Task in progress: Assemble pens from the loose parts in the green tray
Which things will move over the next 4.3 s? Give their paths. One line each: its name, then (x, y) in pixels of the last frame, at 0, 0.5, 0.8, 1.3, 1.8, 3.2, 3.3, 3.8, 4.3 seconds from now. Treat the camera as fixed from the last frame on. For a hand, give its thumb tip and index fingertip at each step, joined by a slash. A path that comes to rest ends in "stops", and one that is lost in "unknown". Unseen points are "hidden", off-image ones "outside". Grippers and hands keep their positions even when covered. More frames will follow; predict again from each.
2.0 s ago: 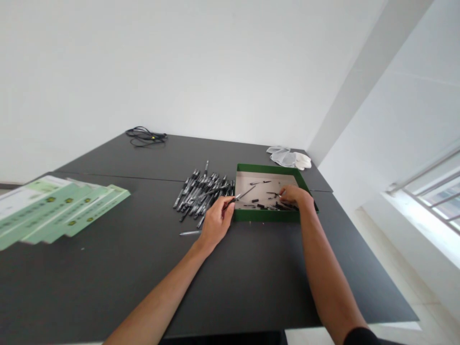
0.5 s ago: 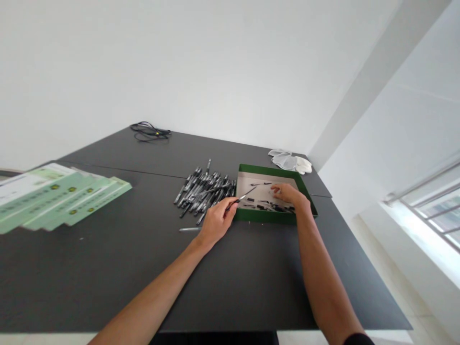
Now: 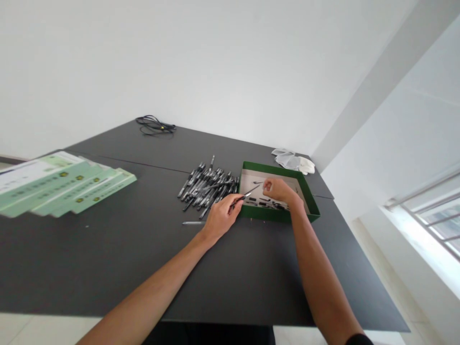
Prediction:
clear pen barrel with black grip: (236, 200) (234, 199) (233, 200) (233, 201) (232, 202) (235, 207) (234, 210) (237, 212) (242, 223)
left hand: (241, 203)/(243, 198) (239, 201)/(240, 196) (239, 201)/(240, 196) (240, 202)/(241, 197) (238, 202)/(239, 198) (231, 200)/(240, 200) (232, 202)/(242, 204) (237, 210)/(246, 203) (245, 217)/(241, 233)
right hand: (267, 193)/(263, 190) (252, 192)/(254, 187) (253, 190)/(256, 187) (250, 193)/(251, 191) (243, 197)/(242, 197) (276, 195)/(273, 195) (278, 183)/(275, 183) (256, 203)/(254, 204) (285, 197)/(284, 198)

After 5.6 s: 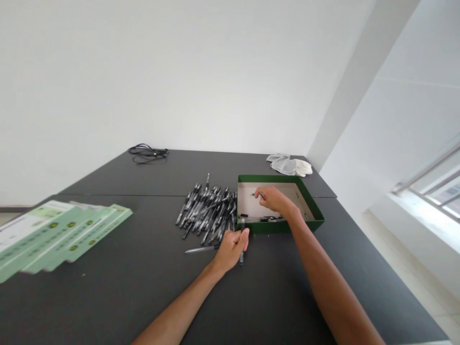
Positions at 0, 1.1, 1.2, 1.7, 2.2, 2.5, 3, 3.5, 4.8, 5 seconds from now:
clear pen barrel with black grip: (242, 241) (239, 238) (239, 239) (240, 239) (240, 238) (241, 238) (242, 237) (241, 230) (248, 236) (250, 236)
thin pen refill: (259, 196) (256, 181) (254, 185) (247, 195) hidden hidden hidden hidden hidden hidden
left hand: (249, 231)/(244, 254) (244, 227)/(241, 247) (244, 227)/(241, 247) (245, 229)/(242, 247) (246, 228)/(242, 247) (247, 229)/(244, 249) (247, 229)/(243, 248) (247, 229)/(247, 236) (253, 239)/(256, 239) (253, 238)/(256, 239)
right hand: (263, 201)/(256, 199) (245, 191)/(245, 203) (245, 198)/(243, 203) (243, 210)/(240, 209) (268, 197)/(263, 190) (264, 204)/(256, 194) (262, 207)/(260, 202) (278, 196)/(272, 197) (277, 219)/(274, 220) (278, 223)/(279, 222)

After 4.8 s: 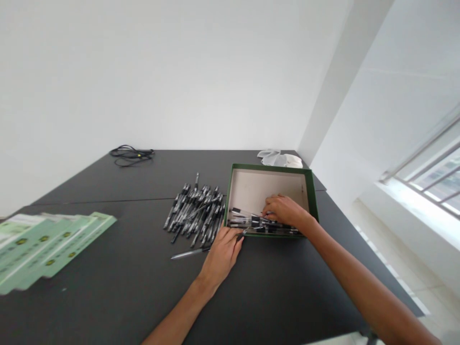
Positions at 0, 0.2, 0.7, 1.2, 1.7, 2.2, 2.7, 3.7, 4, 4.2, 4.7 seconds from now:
clear pen barrel with black grip: (238, 237) (240, 236) (240, 232) (240, 231) (241, 242) (244, 249) (246, 244) (247, 248) stops
silver pen tip: hidden hidden hidden hidden hidden (260, 229) (256, 231) (257, 240) (258, 241) stops
left hand: (242, 239)/(246, 239) (243, 238)/(245, 239) (243, 234)/(247, 234) (243, 233)/(247, 232) (244, 248)/(237, 261) (251, 251)/(239, 264) (251, 246)/(241, 260) (254, 249)/(249, 254) (255, 250)/(248, 255) stops
right hand: (267, 217)/(264, 218) (268, 220)/(269, 219) (270, 212)/(273, 213) (267, 214)/(278, 219) (272, 210)/(278, 221) (262, 231)/(263, 232) (264, 228)/(263, 227) (255, 245)/(254, 242) (259, 239)/(265, 248) (257, 244)/(256, 242) (256, 245)/(261, 248)

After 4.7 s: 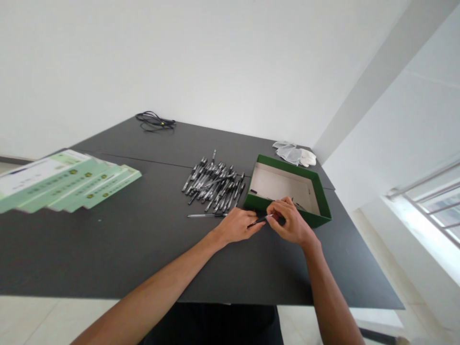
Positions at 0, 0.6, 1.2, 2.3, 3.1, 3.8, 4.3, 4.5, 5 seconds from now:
green tray: (287, 191) (287, 191) (287, 191) (300, 197) (328, 206) (321, 193) (334, 202) (340, 205) (302, 199)
clear pen barrel with black grip: (255, 222) (255, 222) (262, 224) (268, 229) (269, 233) (269, 234) (270, 236) (271, 238) (271, 245)
silver pen tip: (268, 217) (268, 217) (275, 224) (282, 228) (284, 232) (284, 232) (285, 235) (286, 237) (287, 247)
left hand: (264, 224)/(253, 228) (262, 221)/(252, 228) (268, 227)/(259, 230) (270, 234)/(272, 232) (271, 237)/(266, 240) (271, 238)/(266, 241) (271, 242)/(266, 243) (272, 243)/(266, 245) (273, 252)/(266, 252)
right hand: (267, 216)/(270, 220) (273, 215)/(281, 229) (297, 207)/(296, 204) (315, 212)/(313, 218) (351, 240)/(347, 234) (347, 222)/(349, 225) unknown

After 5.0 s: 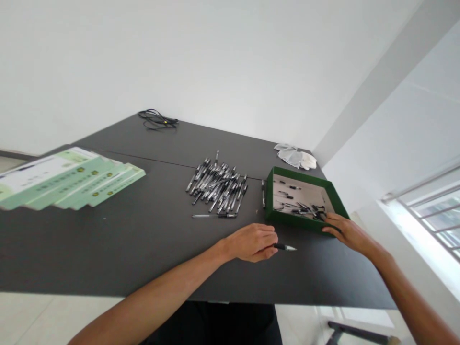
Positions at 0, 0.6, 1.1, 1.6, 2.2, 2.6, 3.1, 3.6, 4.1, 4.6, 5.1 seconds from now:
green tray: (303, 201) (297, 207) (297, 207) (297, 207) (297, 207) (297, 207) (297, 207) (291, 208) (288, 206) (291, 206) (289, 209)
clear pen barrel with black grip: (275, 246) (273, 241) (275, 251) (277, 257) (283, 240) (237, 223) (234, 185) hidden hidden hidden hidden
silver pen tip: (291, 248) (288, 239) (291, 253) hidden hidden hidden hidden hidden hidden hidden hidden
clear pen cap with black clip: hidden (325, 221) (308, 254) (294, 261) (297, 240) hidden hidden hidden hidden hidden hidden
left hand: (278, 253)/(270, 253) (277, 251)/(269, 251) (280, 260)/(267, 258) (278, 265)/(267, 259) (285, 249)/(288, 240) (251, 219)/(233, 235) (242, 184)/(236, 189) (256, 211)/(268, 203) (259, 226)/(269, 228) (257, 226)/(265, 230) (259, 233)/(261, 237)
right hand: (325, 231)/(325, 232) (330, 224)/(322, 205) (310, 260)/(300, 254) (294, 267)/(289, 264) (302, 262)/(298, 247) (326, 226)/(318, 227) (308, 201)/(306, 204) (322, 201)/(326, 189) (314, 203)/(313, 194) (283, 216)/(276, 219) (279, 226)/(277, 224)

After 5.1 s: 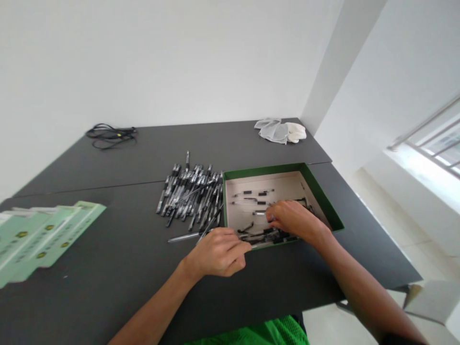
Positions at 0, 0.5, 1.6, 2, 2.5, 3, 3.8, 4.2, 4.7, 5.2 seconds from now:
clear pen barrel with black grip: hidden (249, 249) (244, 204) (251, 191) (255, 194) (257, 196) (251, 194) (252, 196) (255, 197) (251, 193)
thin pen refill: hidden hidden (266, 212) (273, 184) (271, 186) (272, 189) (257, 184) (257, 187) (260, 191) (255, 186)
left hand: (242, 252)/(247, 253) (237, 246)/(245, 251) (251, 208)/(247, 223) (256, 193)/(261, 185) (259, 197)/(264, 189) (260, 199)/(265, 194) (257, 193)/(258, 199) (261, 197)/(257, 201) (262, 197)/(259, 208) (258, 193)/(257, 202)
right hand: (271, 225)/(270, 222) (271, 232)/(270, 232) (278, 219)/(275, 219) (284, 185)/(279, 186) (286, 184)/(280, 185) (290, 186)/(278, 184) (272, 212)/(269, 212) (271, 237)/(266, 233) (261, 242)/(253, 233) (242, 229)/(236, 227)

